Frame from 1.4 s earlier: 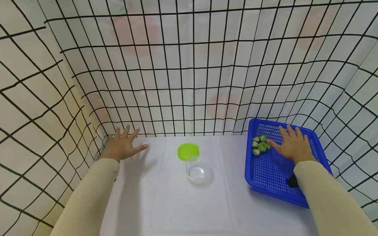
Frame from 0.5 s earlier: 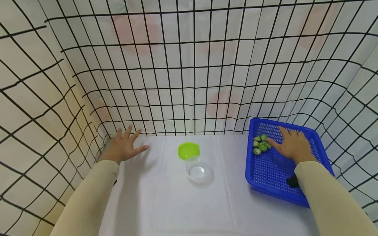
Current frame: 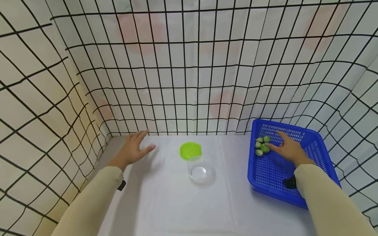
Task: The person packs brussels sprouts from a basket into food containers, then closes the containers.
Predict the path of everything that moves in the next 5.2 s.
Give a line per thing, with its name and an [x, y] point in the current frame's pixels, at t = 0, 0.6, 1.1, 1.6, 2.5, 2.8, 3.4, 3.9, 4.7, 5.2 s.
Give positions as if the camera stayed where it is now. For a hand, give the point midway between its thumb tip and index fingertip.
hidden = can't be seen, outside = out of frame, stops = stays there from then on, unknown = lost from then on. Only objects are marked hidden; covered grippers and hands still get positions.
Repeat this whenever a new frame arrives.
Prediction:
round green brussels sprout: [265, 149] [265, 149] [265, 149] [265, 149] [265, 149] [265, 149] [266, 148] [266, 143] [260, 136] [255, 132]
left hand: [155, 138] [171, 147] [183, 156] [188, 162] [192, 164] stops
right hand: [274, 137] [271, 144] [267, 149] [267, 150] [267, 150] [267, 150] [268, 149] [268, 144] [262, 136] [257, 133]

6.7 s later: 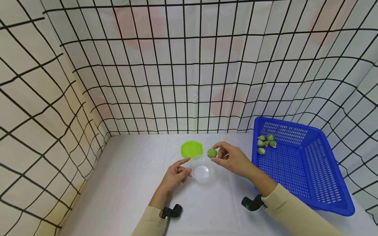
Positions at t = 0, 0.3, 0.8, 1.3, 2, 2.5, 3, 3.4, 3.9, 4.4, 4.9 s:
round green brussels sprout: [212, 153] [209, 157] [205, 165] [206, 168] stops
right hand: [215, 154] [211, 159] [207, 166] [207, 168] [207, 169] [207, 167] [212, 159] [217, 154] [226, 142] [241, 128] [256, 127]

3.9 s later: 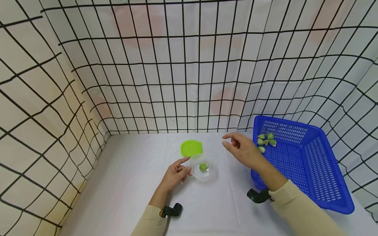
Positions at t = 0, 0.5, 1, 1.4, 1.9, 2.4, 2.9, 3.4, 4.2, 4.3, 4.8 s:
light green brussels sprout: [262, 149] [262, 149] [262, 149] [262, 149] [262, 149] [262, 149] [260, 149] [260, 149] [261, 146] [262, 145] [264, 139]
right hand: [225, 141] [241, 127] [256, 126] [265, 129] [268, 137] [265, 145] [263, 148] [263, 149] [262, 145] [263, 145] [266, 140]

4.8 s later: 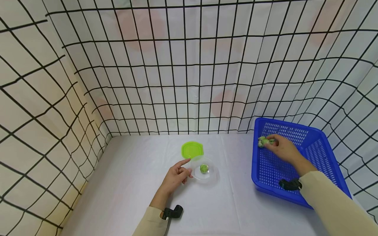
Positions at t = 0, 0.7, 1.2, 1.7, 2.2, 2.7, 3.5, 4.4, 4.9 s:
light green brussels sprout: [265, 141] [264, 138] [259, 135] [250, 135] [241, 140] [230, 148] [209, 163] [203, 167] [204, 168]
right hand: [266, 142] [266, 137] [261, 135] [253, 135] [243, 141] [231, 149] [211, 164] [200, 169] [204, 164]

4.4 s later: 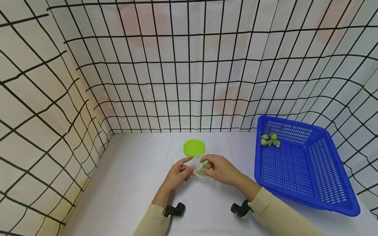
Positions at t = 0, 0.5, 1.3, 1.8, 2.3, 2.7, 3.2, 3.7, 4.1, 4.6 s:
right hand: [203, 167] [207, 163] [230, 144] [246, 135] [260, 129] [266, 130] [267, 137] [266, 141] stops

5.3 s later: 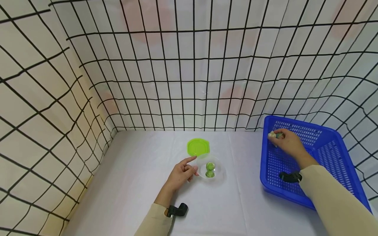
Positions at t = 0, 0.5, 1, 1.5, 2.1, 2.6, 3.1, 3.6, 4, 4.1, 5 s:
pale whitish brussels sprout: [272, 135] [271, 131] [266, 130] [262, 129] [248, 133] [230, 143] [215, 157] [207, 163] [204, 170] stops
right hand: [272, 135] [272, 131] [268, 130] [264, 128] [248, 134] [231, 143] [216, 157] [206, 164] [206, 164] [206, 164] [216, 155]

